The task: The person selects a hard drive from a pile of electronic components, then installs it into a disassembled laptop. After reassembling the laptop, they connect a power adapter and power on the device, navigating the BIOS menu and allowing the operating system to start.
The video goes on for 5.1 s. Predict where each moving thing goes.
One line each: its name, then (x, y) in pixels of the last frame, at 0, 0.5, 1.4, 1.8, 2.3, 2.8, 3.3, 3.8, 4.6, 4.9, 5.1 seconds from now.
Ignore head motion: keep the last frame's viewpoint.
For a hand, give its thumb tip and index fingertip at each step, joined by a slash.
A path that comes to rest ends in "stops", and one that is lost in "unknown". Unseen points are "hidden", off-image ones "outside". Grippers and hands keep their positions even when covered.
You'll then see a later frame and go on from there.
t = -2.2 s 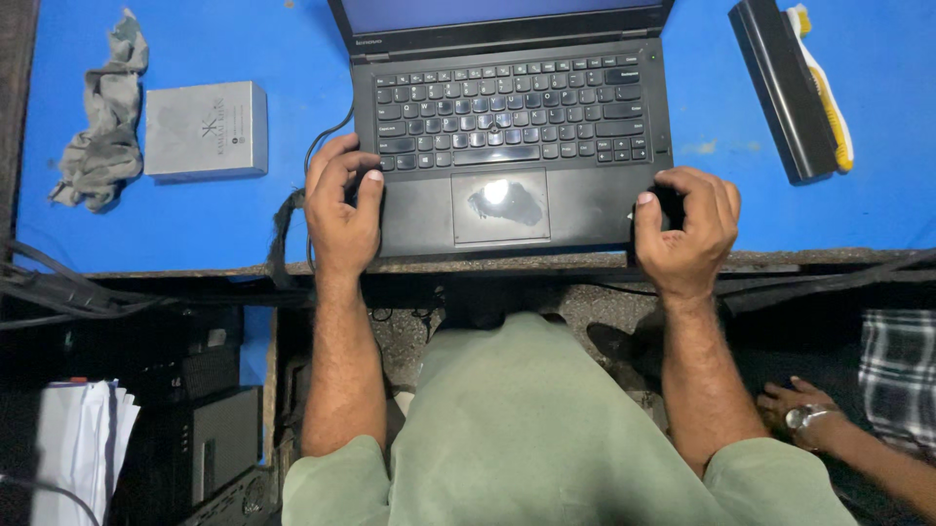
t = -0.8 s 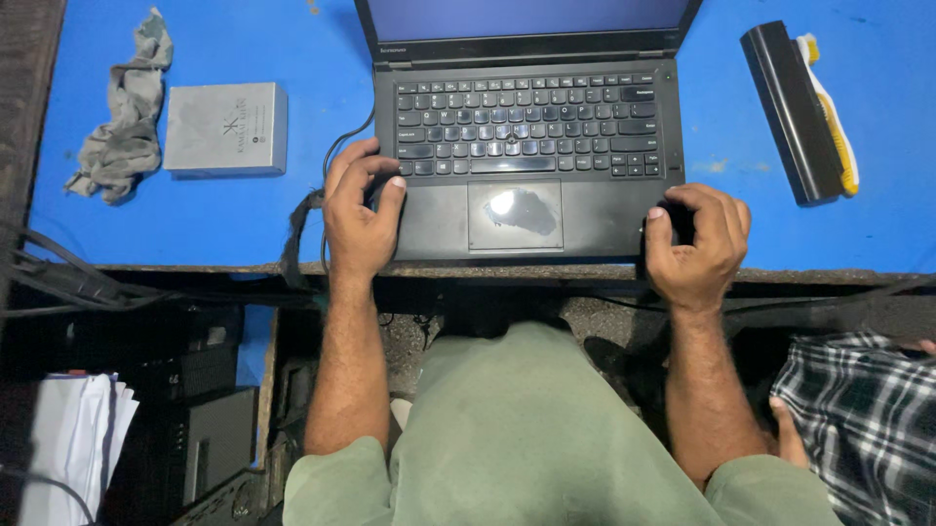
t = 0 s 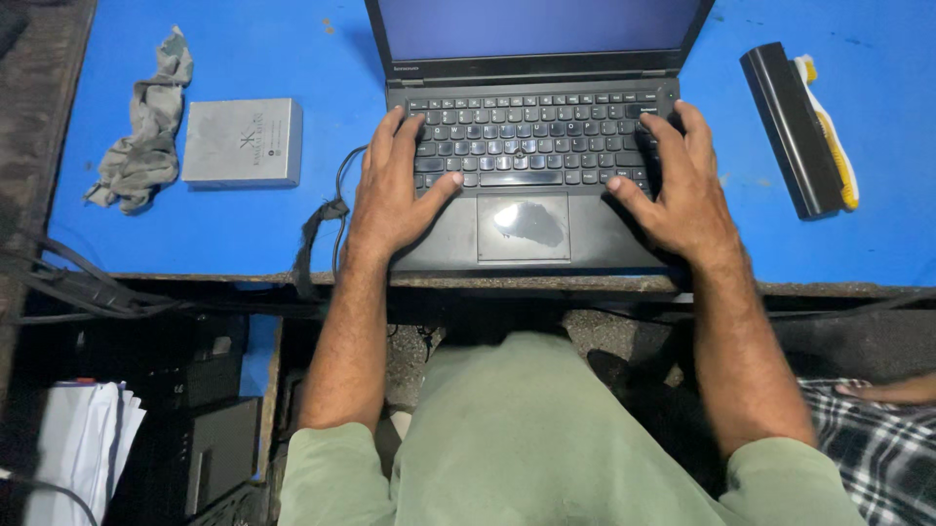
left hand: (459, 180)/(416, 119) (431, 162)/(417, 123) (398, 158)/(416, 136) (398, 155)/(418, 141) (404, 153)/(419, 139) stops
right hand: (610, 184)/(650, 117) (616, 173)/(659, 108) (618, 171)/(660, 109) (618, 169)/(661, 108) (633, 159)/(665, 121) (673, 179)/(668, 162) (659, 184)/(655, 163) (661, 185)/(650, 169) (660, 185)/(649, 169) (655, 183)/(648, 166) (655, 184)/(656, 160)

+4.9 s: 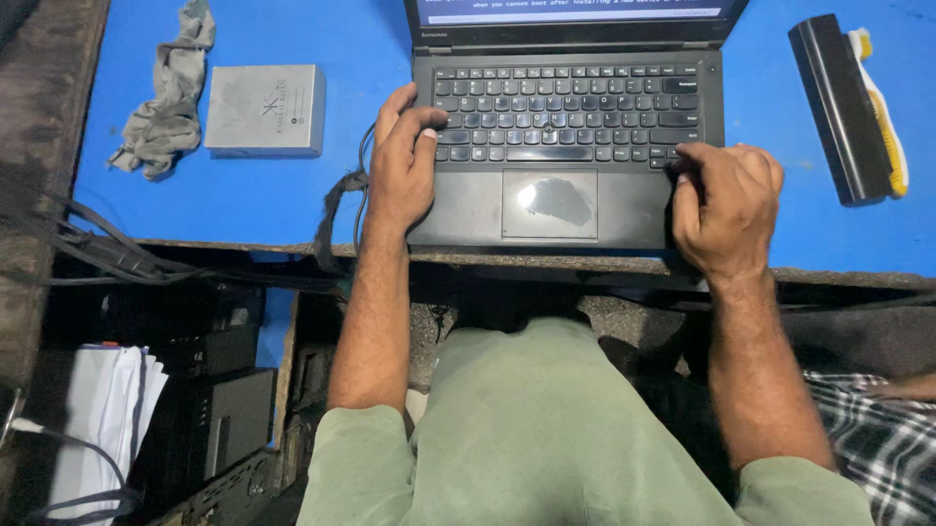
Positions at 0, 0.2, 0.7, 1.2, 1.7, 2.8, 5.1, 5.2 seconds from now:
left hand: (426, 134)/(441, 119) (427, 134)/(440, 119) (425, 136)/(435, 120) (431, 135)/(440, 120) (435, 137)/(441, 120) (435, 136)/(442, 121) (691, 406)/(718, 301) (651, 407)/(685, 320)
right hand: (691, 176)/(685, 158) (691, 176)/(695, 151) (699, 181)/(711, 143) (701, 178)/(709, 144) (700, 177)/(709, 144) (637, 187)/(691, 112) outside (841, 252)/(881, 180)

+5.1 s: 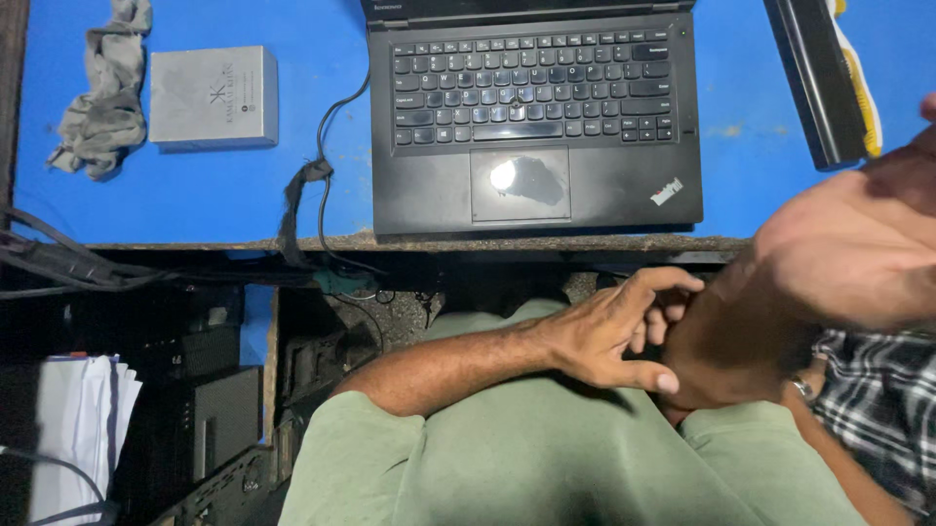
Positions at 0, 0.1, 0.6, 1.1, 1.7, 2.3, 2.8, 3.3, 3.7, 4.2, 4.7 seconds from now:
left hand: (676, 391)/(701, 283) (637, 394)/(668, 304) (375, 178)/(346, 121) (354, 132)/(368, 94) (359, 135)/(369, 96) (332, 136)/(354, 88) (339, 134)/(354, 86) (338, 120)/(359, 88) (339, 120)/(366, 101) (341, 123)/(373, 109) (348, 128)/(379, 113)
right hand: outside (821, 230)/(861, 152) (617, 253)/(673, 148) (613, 248)/(666, 147) (618, 242)/(681, 146) (618, 238)/(707, 150) (620, 232)/(693, 148) (615, 235)/(677, 148) (638, 224)/(694, 155) (648, 216)/(703, 153) (639, 214)/(698, 154)

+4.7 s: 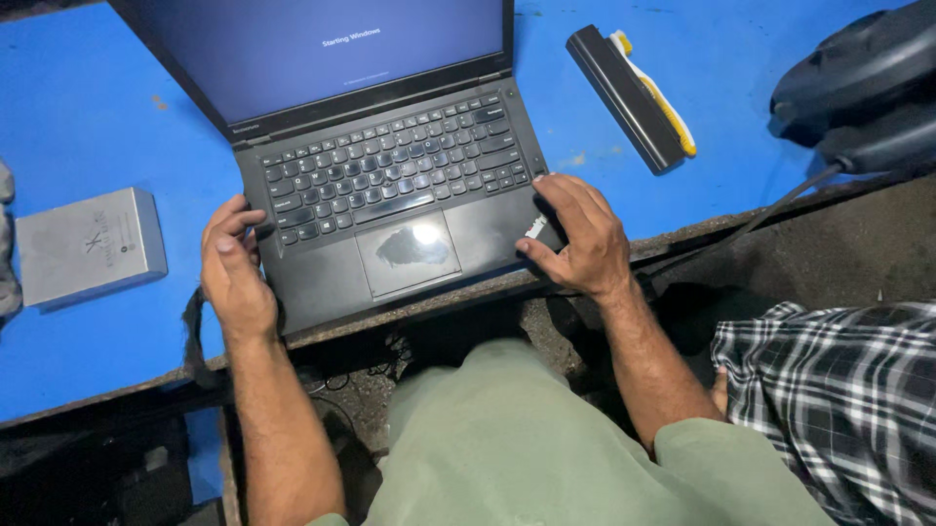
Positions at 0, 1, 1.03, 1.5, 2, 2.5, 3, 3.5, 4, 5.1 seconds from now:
left hand: (219, 240)/(255, 216) (238, 243)/(261, 221) (239, 243)/(261, 221) (245, 240)/(265, 223) (268, 240)/(270, 226) (281, 243)/(270, 226) (284, 245)/(273, 229) (287, 250)/(272, 233) (293, 257)/(277, 242) (357, 270)/(313, 208)
right hand: (513, 243)/(540, 181) (516, 242)/(539, 187) (516, 242)/(539, 186) (511, 244)/(531, 190) (510, 240)/(537, 188) (509, 238)/(535, 187) (510, 239)/(535, 191) (513, 243)/(544, 198) (512, 247)/(543, 202) (495, 264)/(497, 194)

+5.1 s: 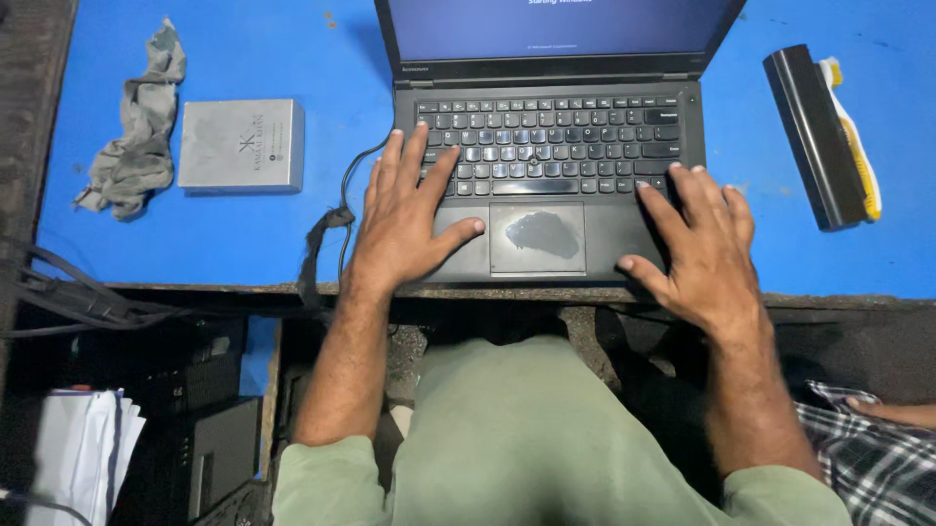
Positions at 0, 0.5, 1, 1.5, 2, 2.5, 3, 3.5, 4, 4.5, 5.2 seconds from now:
yellow and white toothbrush: (854, 137) (854, 137) (854, 137) (854, 137) (854, 137) (854, 137) (854, 137) (854, 137) (854, 137) (852, 125) (718, 128)
left hand: (477, 228)/(452, 151) (468, 118)/(461, 86) (461, 125)/(446, 115) (433, 96)/(439, 87) (473, 125)/(478, 95) (454, 123)/(453, 88) (377, 86)/(372, 87) (366, 62)/(364, 55) (381, 43)/(374, 40) (412, 21)/(391, 52) (391, 43)/(414, 36)
right hand: (621, 262)/(649, 190) (612, 140)/(618, 100) (619, 114)/(616, 83) (671, 97)/(670, 79) (631, 132)/(620, 91) (614, 138)/(615, 95) (616, 144)/(617, 100) (613, 137)/(612, 101) (883, 93)/(912, 74) (866, 140)/(876, 130) (740, 170)/(757, 146)

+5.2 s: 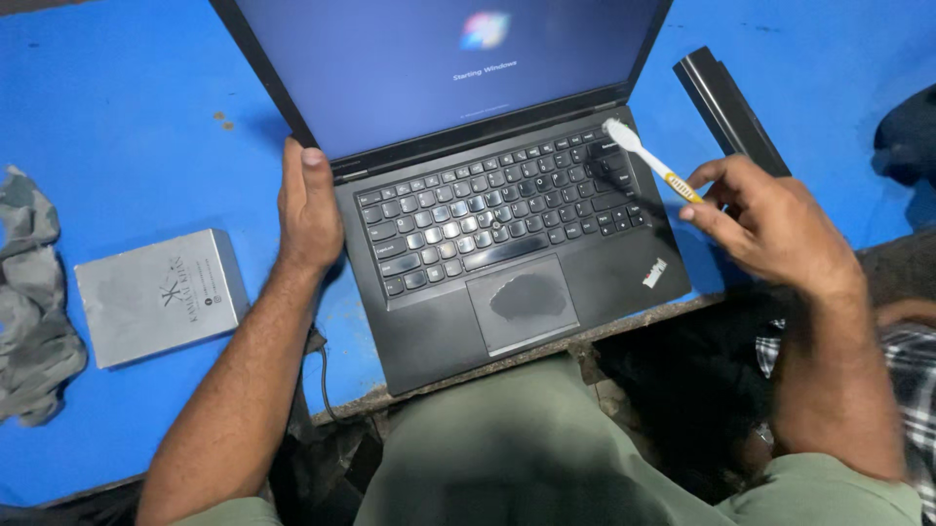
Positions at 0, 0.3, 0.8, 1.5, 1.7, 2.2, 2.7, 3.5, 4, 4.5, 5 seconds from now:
yellow and white toothbrush: (661, 169) (646, 151) (566, 168) (657, 174) (607, 178) (630, 189) (658, 174) (652, 166) (689, 174) (762, 130) (732, 133)
left hand: (309, 154)/(330, 124) (314, 159)/(340, 136) (302, 184)/(330, 143) (322, 190)/(343, 151) (315, 185)/(335, 142) (321, 175)/(328, 127) (321, 165)/(320, 114) (319, 158)/(320, 113) (324, 153)/(325, 106) (325, 142)/(330, 99) (329, 146)/(338, 107)
right hand: (690, 212)/(701, 184) (675, 165)/(679, 147) (598, 177)/(607, 165) (684, 176)/(685, 166) (662, 190)/(664, 174) (676, 198)/(673, 180) (689, 185)/(690, 166) (683, 170)/(685, 148) (724, 193)/(725, 178) (777, 175)/(783, 159) (682, 190)/(680, 151)

